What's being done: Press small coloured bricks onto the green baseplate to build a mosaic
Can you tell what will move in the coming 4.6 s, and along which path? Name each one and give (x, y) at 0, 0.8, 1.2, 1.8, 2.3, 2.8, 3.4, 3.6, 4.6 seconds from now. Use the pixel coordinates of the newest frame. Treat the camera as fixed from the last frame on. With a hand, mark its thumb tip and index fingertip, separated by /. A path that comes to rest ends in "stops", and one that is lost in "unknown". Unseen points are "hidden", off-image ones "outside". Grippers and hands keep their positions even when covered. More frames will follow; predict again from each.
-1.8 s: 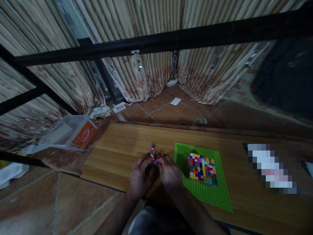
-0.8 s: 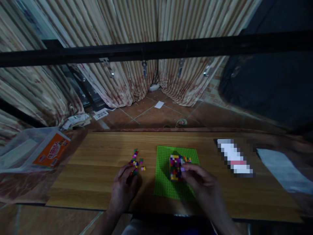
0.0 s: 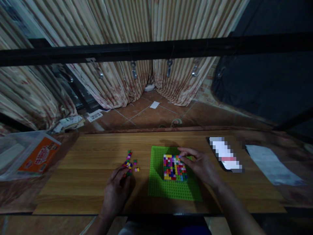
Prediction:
small yellow brick: (137, 170) (137, 170) (137, 170) (161, 165) (188, 160) (183, 157) (182, 156) (182, 156) hidden
left hand: (128, 176)/(129, 170) (128, 176)/(130, 170) (124, 176)/(123, 165) (135, 163)/(140, 157) (146, 167)/(150, 163) (148, 168)/(152, 164) (149, 169)/(153, 165) (149, 168)/(153, 165) (139, 169)/(143, 162)
right hand: (181, 157)/(177, 149) (185, 156)/(185, 149) (142, 176)/(138, 172) (142, 170)/(138, 173) (189, 162)/(188, 163) (185, 157)/(182, 159) (183, 157)/(181, 158) (183, 157)/(181, 158) (149, 165)/(143, 166)

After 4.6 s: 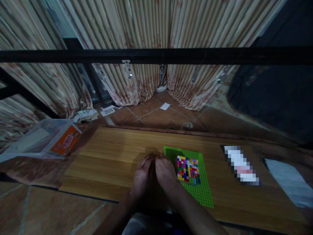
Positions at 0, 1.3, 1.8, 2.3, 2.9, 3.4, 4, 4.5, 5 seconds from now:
left hand: (152, 165)/(156, 159) (151, 166)/(155, 162) (151, 166)/(155, 162) (152, 166)/(155, 163) (152, 167)/(156, 163) (152, 167)/(156, 164) (148, 164)/(154, 160) (153, 175)/(155, 164) (152, 171)/(155, 166)
right hand: (161, 163)/(155, 163) (180, 159)/(178, 159) (179, 159)/(178, 160) (184, 160)/(181, 160) (180, 156)/(178, 156) (178, 157)/(177, 157) (159, 173)/(154, 175) (162, 171)/(154, 173) (184, 160)/(180, 161)

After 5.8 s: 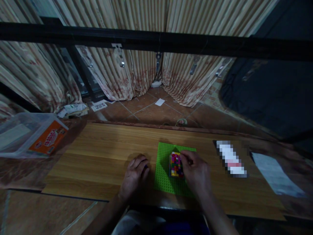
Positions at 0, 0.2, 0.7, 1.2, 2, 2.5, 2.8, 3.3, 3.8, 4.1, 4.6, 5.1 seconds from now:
small pink brick: hidden hidden hidden hidden (143, 172) (143, 169) (141, 170) (140, 170) (140, 167) stops
left hand: (147, 168)/(150, 163) (147, 168)/(150, 163) (147, 168)/(149, 163) (145, 179)/(148, 161) (144, 176)/(148, 167) (142, 173)/(145, 169) (141, 173)/(144, 168) (140, 173)/(142, 171) (141, 171)/(142, 169) stops
right hand: (182, 154)/(180, 153) (180, 151)/(180, 150) (175, 152)/(174, 153) (176, 159)/(171, 156) (146, 171)/(142, 174) (146, 170)/(140, 168) (145, 169)/(137, 169) (146, 169)/(139, 169) (183, 156)/(177, 157) (179, 156)/(174, 157) (183, 152)/(182, 151) (177, 152)/(175, 153)

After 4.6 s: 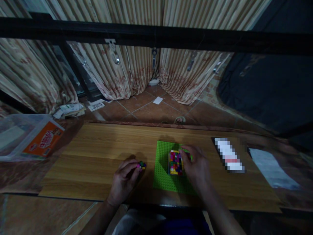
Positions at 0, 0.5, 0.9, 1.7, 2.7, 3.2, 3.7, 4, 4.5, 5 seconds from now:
small pink brick: (138, 166) (138, 166) (141, 166) (177, 167) (177, 153) (179, 151) hidden hidden hidden hidden
small dark blue brick: hidden hidden hidden hidden hidden hidden (166, 167) (171, 170) (177, 166) (183, 163)
left hand: (139, 170)/(141, 167) (139, 170)/(142, 166) (141, 171)/(144, 167) (164, 174)/(170, 169) (132, 167)/(137, 166) (134, 166)/(136, 164) (167, 170)/(166, 162) (172, 171)/(172, 165) (174, 174)/(176, 162) (171, 170)/(171, 161)
right hand: (181, 150)/(180, 149) (175, 151)/(173, 152) (179, 154)/(174, 152) (181, 169)/(176, 165) (177, 155)/(177, 150) (178, 154)/(177, 150) (175, 171)/(170, 166) (174, 173)/(169, 169) (174, 177)/(172, 175) (187, 166)/(182, 162)

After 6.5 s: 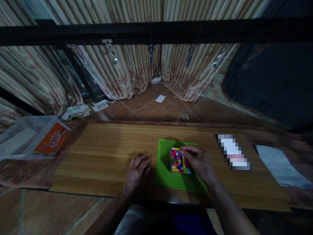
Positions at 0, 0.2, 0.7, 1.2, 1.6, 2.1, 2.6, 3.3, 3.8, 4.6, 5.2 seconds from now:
small blue brick: hidden hidden hidden (148, 157) (165, 160) (176, 157) (185, 155) (182, 151) (182, 150) hidden hidden
small dark green brick: hidden hidden hidden hidden hidden hidden hidden hidden hidden (178, 170) (185, 153)
left hand: (147, 167)/(151, 161) (147, 166)/(151, 162) (153, 164)/(157, 164) (154, 157)/(157, 154) (164, 160)/(163, 155) (174, 169)/(172, 164) (175, 170)/(171, 166) (169, 168)/(166, 165) (172, 167)/(168, 164) (180, 166)/(177, 161) (149, 161)/(147, 157)
right hand: (180, 150)/(179, 149) (180, 150)/(179, 149) (181, 150)/(180, 149) (186, 157)/(182, 154) (167, 163)/(163, 157) (174, 174)/(169, 170) (190, 158)/(186, 155) (182, 152)/(183, 149) (183, 152)/(183, 144) (180, 174)/(176, 169) (187, 154)/(185, 152)

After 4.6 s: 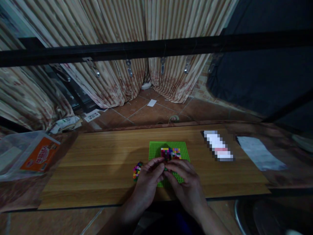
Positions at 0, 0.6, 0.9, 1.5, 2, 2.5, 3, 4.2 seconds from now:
small dark green brick: (165, 169) (173, 152) (173, 152) (174, 150) hidden hidden hidden hidden
left hand: (166, 165)/(164, 160) (140, 164)/(139, 160) (134, 165)/(134, 162) (134, 168)/(134, 163) (137, 180)/(138, 161) (133, 183)/(134, 168) (136, 177)/(138, 169) (139, 169)/(142, 167)
right hand: (167, 172)/(163, 168) (175, 153)/(173, 151) (175, 152)/(172, 151) (176, 150)/(175, 150) (176, 150)/(176, 149) (149, 175)/(139, 162) (145, 172)/(138, 167) (146, 167)/(140, 166)

